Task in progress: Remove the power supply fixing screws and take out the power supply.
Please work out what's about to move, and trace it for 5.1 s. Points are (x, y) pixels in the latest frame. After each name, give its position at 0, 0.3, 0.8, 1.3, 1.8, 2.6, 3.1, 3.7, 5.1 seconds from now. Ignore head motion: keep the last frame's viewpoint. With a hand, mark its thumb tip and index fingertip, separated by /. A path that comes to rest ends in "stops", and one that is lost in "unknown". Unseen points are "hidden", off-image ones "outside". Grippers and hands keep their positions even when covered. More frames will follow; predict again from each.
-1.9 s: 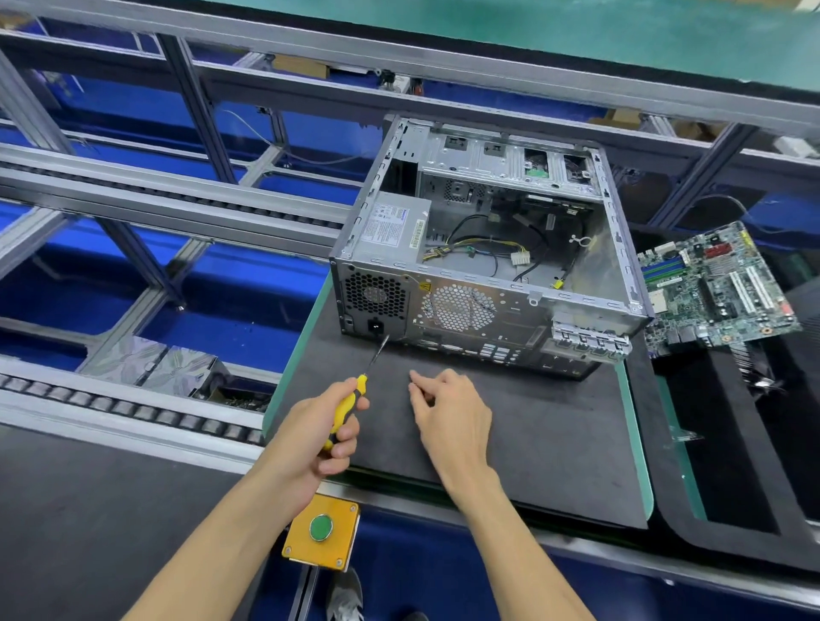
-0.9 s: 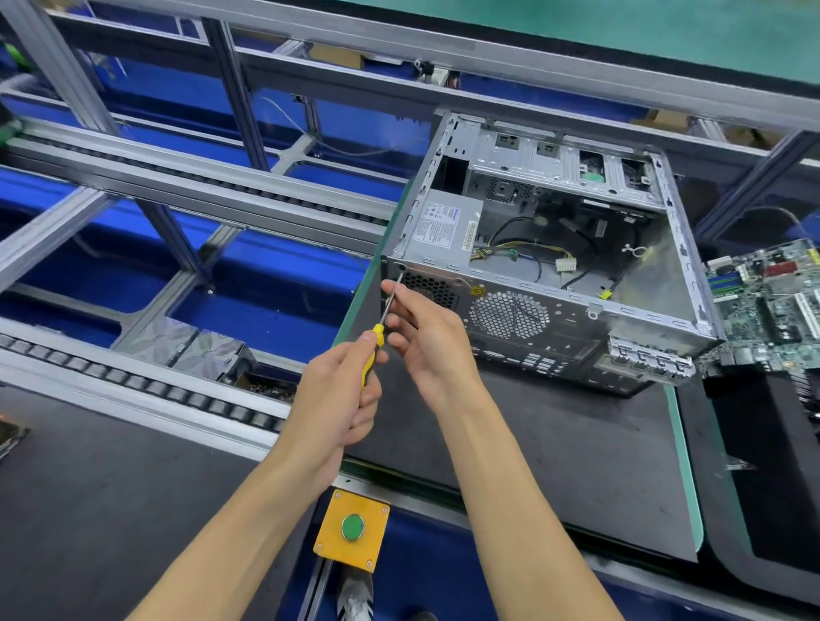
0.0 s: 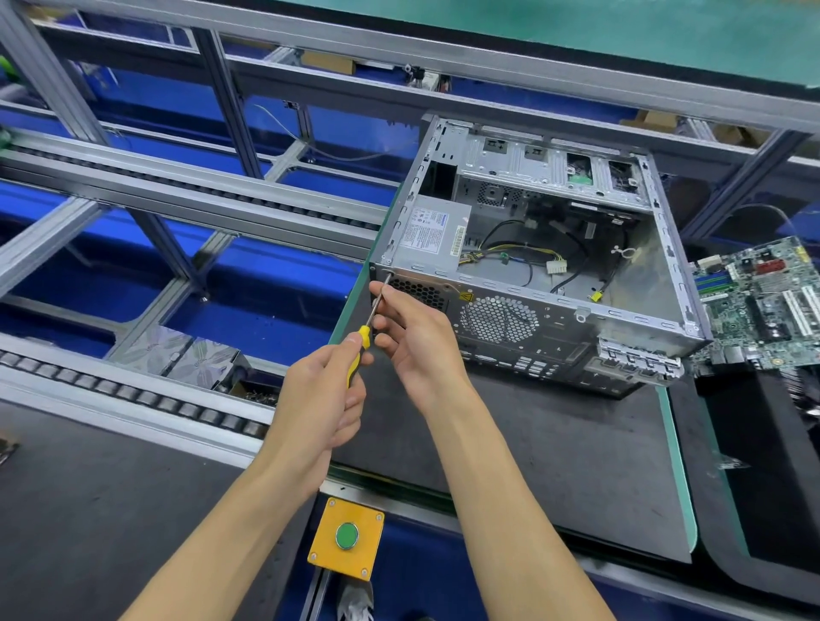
yellow and black screwdriver: (361, 342) (362, 341) (362, 343) (357, 345) (352, 343) (354, 346) (349, 351) (369, 415) (361, 392)
left hand: (355, 334)/(374, 362) (354, 334)/(375, 363) (353, 334)/(373, 362) (354, 333)/(374, 349) (349, 326)/(383, 351) (355, 325)/(383, 350) (348, 336)/(376, 357) (365, 400)/(383, 431) (362, 398)/(373, 409)
right hand: (380, 293)/(365, 290) (380, 293)/(365, 291) (380, 292)/(366, 291) (376, 286)/(354, 285) (376, 289)/(361, 288) (388, 287)/(365, 284) (383, 277)/(367, 279) (437, 399)/(426, 408) (372, 363)/(360, 361)

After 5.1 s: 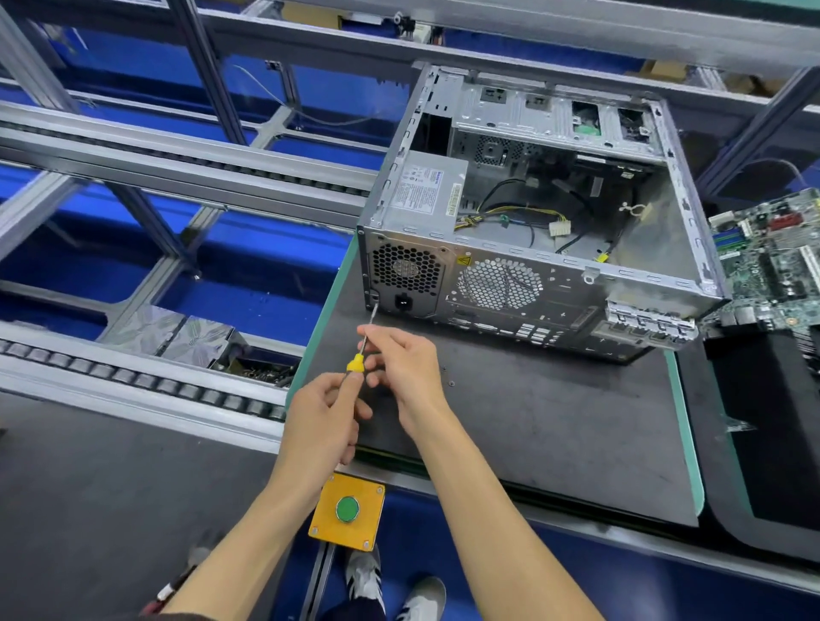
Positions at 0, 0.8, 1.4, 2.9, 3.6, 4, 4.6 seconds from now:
left hand: (356, 372)/(368, 383) (351, 359)/(365, 371) (354, 358)/(356, 368) (335, 374)/(364, 374) (359, 376)/(363, 383) (358, 371)/(362, 381) (328, 363)/(361, 382)
right hand: (366, 335)/(354, 334) (364, 325)/(354, 325) (366, 324)/(350, 325) (357, 319)/(352, 324) (361, 319)/(357, 322) (360, 316)/(356, 321) (381, 308)/(365, 312)

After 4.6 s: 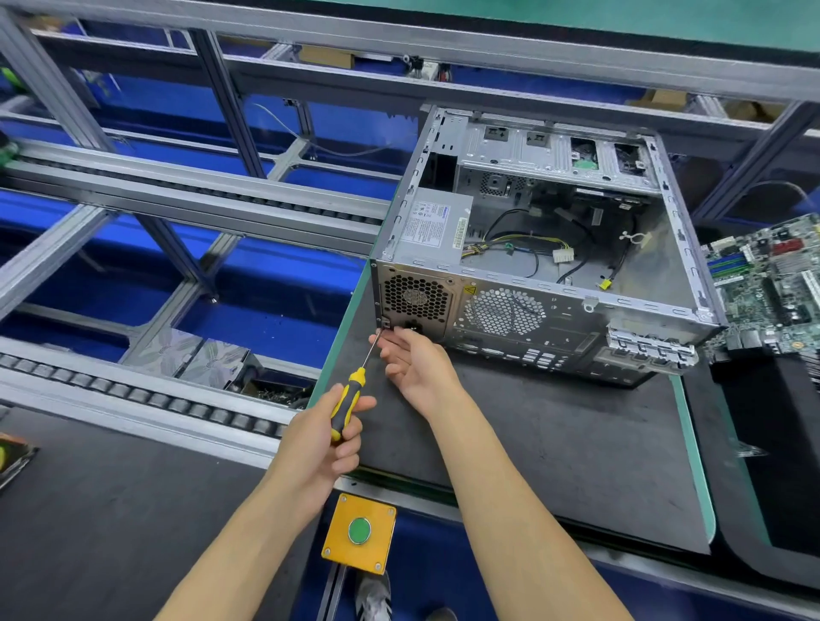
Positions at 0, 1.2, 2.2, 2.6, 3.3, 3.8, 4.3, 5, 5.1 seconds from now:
yellow and black screwdriver: (354, 385) (391, 404) (404, 411) (413, 409) (417, 398) (419, 397) (421, 400) (417, 397) (413, 401)
left hand: (342, 387)/(373, 405) (380, 400)/(401, 428) (397, 421)/(411, 445) (422, 417)/(415, 426) (426, 404)/(422, 416) (426, 403)/(422, 414) (418, 405)/(434, 422) (420, 401)/(414, 417) (418, 411)/(403, 413)
right hand: (392, 333)/(377, 337) (488, 399)/(485, 393) (415, 379)/(408, 389) (427, 369)/(422, 386) (431, 361)/(427, 376) (433, 362)/(428, 375) (427, 373)/(421, 390) (421, 364)/(424, 388) (419, 364)/(421, 387)

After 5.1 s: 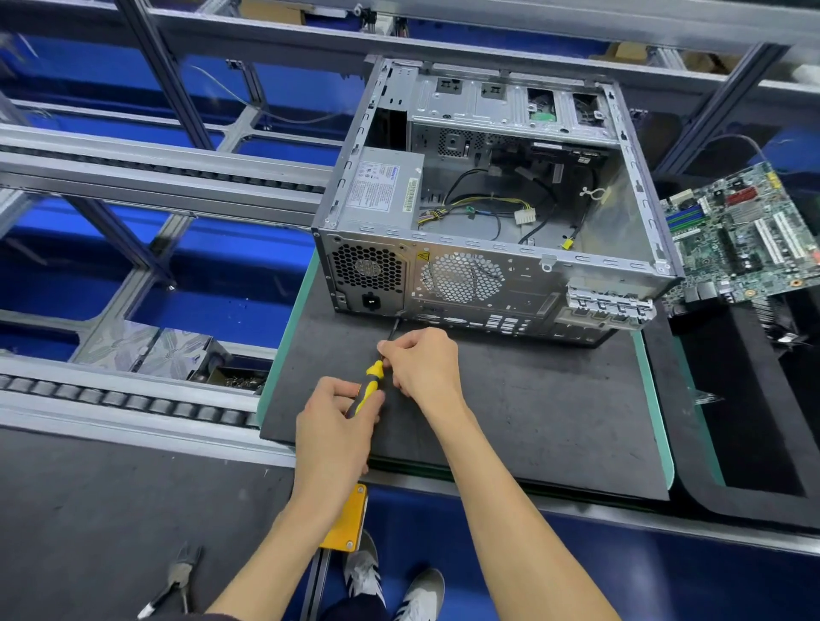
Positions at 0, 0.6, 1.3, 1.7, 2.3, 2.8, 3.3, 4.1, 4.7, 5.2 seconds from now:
yellow and black screwdriver: (373, 378) (384, 371) (377, 380) (372, 377) (384, 375) (378, 375) (380, 389) (456, 418) (438, 416) (453, 419)
left hand: (379, 387)/(363, 391) (401, 377)/(393, 390) (373, 382)/(405, 399) (368, 380)/(393, 398) (397, 377)/(394, 396) (379, 382)/(394, 394) (373, 383)/(400, 404) (396, 348)/(398, 323) (407, 372)/(420, 353) (429, 375)/(437, 370)
right hand: (379, 338)/(382, 363) (388, 333)/(392, 355) (391, 334)/(390, 350) (388, 331)/(389, 350) (388, 333)/(403, 348) (390, 330)/(387, 345) (392, 328)/(386, 349) (479, 353)/(475, 371) (472, 358)/(494, 384) (495, 369)/(497, 383)

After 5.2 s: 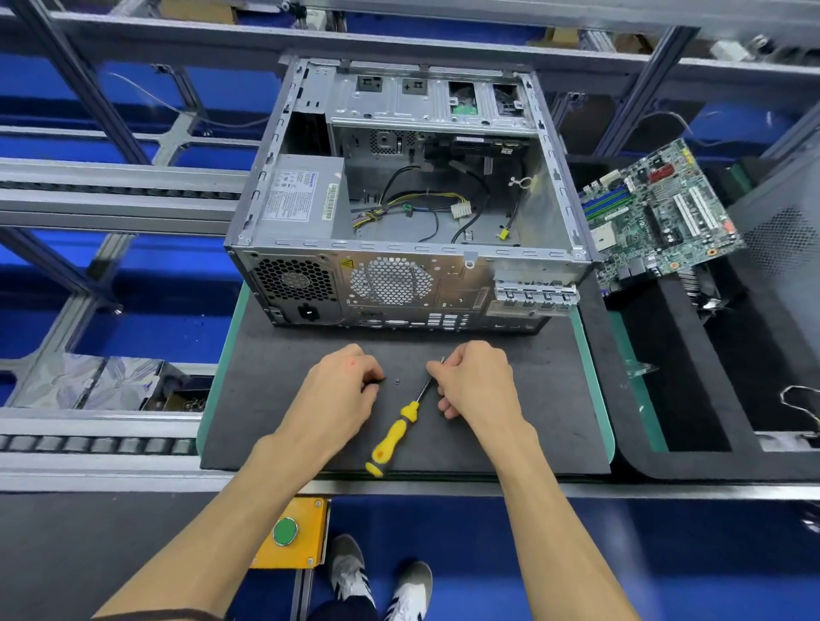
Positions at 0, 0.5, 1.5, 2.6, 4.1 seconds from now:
yellow and black screwdriver: (402, 421) (388, 398) stops
left hand: (375, 380)/(383, 373) (367, 377)/(379, 375) (390, 375)/(406, 372) (617, 355)/(643, 373) (294, 175)/(298, 154)
right hand: (440, 366)/(442, 380) (431, 346)/(431, 371) (478, 358)/(455, 346) (676, 345)/(679, 347) (397, 146)/(395, 176)

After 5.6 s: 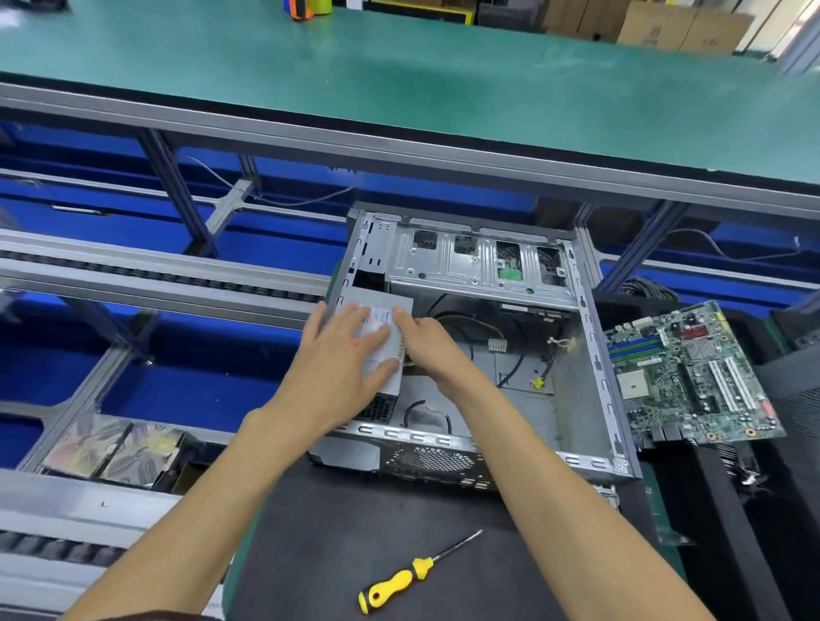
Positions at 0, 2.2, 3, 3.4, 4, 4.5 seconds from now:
gray power supply with cables: (369, 346) outside outside outside (767, 486) outside
left hand: (394, 355)/(391, 318) outside outside outside outside/(800, 420) outside
right hand: (395, 304)/(391, 337) outside outside outside outside outside

